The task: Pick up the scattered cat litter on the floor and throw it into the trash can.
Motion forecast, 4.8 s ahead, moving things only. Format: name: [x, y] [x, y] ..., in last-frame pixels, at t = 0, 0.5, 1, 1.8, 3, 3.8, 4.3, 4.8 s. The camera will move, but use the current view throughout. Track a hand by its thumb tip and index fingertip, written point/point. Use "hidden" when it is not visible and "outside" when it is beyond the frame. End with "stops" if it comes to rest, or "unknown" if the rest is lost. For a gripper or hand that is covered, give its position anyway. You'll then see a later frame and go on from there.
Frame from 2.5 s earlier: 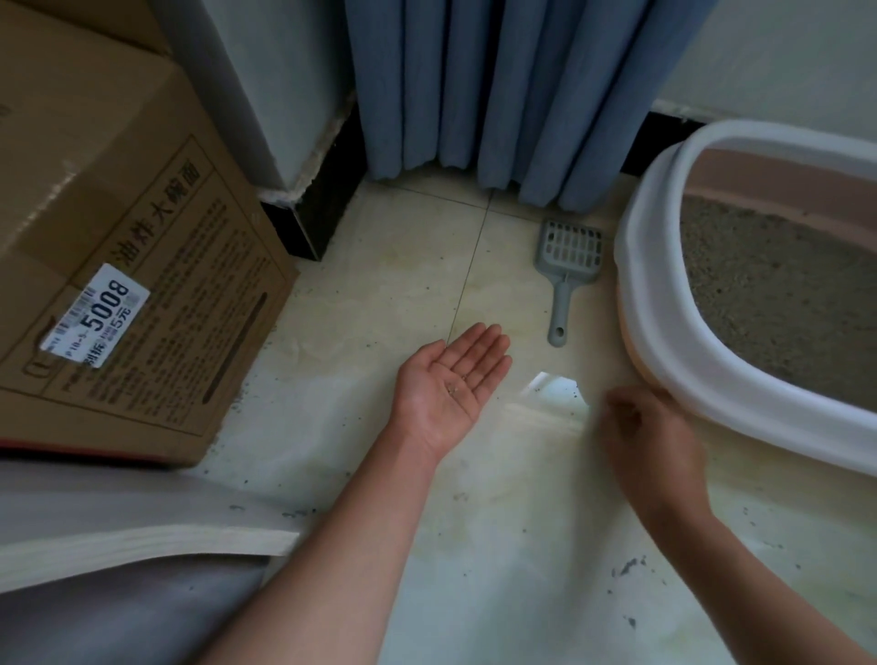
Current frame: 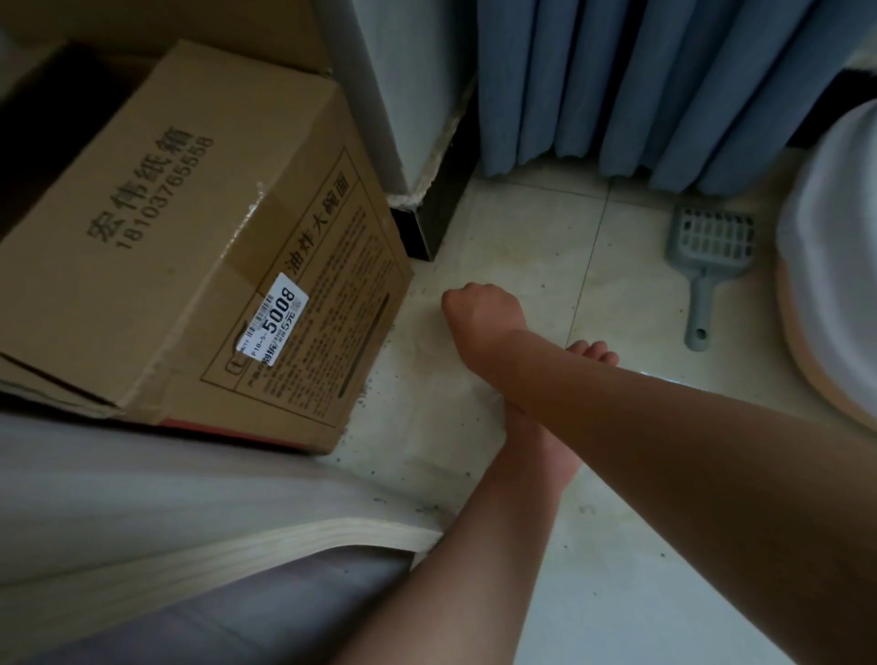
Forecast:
small clump of cat litter granules: hidden [557, 412] [551, 405] [559, 403] [564, 386] [726, 284] outside hidden
right hand: [476, 323]/[462, 307] [565, 339]/[546, 329] [718, 362]/[699, 353] [689, 353]/[688, 361] [653, 293]/[654, 308] outside/[872, 173] unknown

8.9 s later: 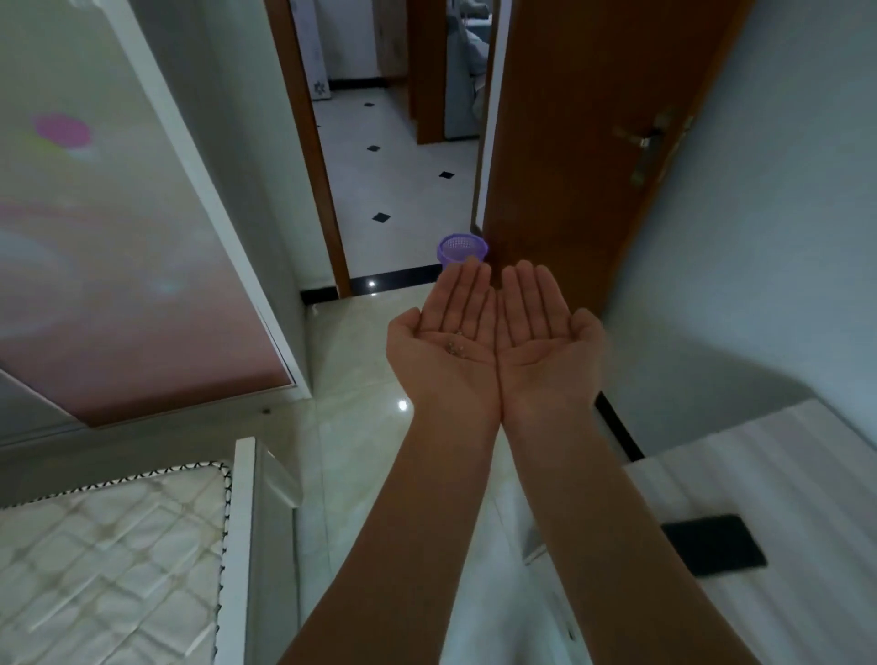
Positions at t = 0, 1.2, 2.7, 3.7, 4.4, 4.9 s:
small clump of cat litter granules: [454, 348] [412, 128] [455, 41] [454, 137] [451, 237] [457, 251]
left hand: [425, 312]/[470, 270] [396, 110]/[414, 90] [451, 27]/[466, 20] [457, 129]/[469, 130] [455, 229]/[464, 233] [459, 243]/[467, 249]
right hand: [573, 312]/[529, 273] [464, 113]/[442, 92] [487, 37]/[478, 24] [475, 144]/[476, 136] [469, 242]/[468, 235] [473, 255]/[471, 249]

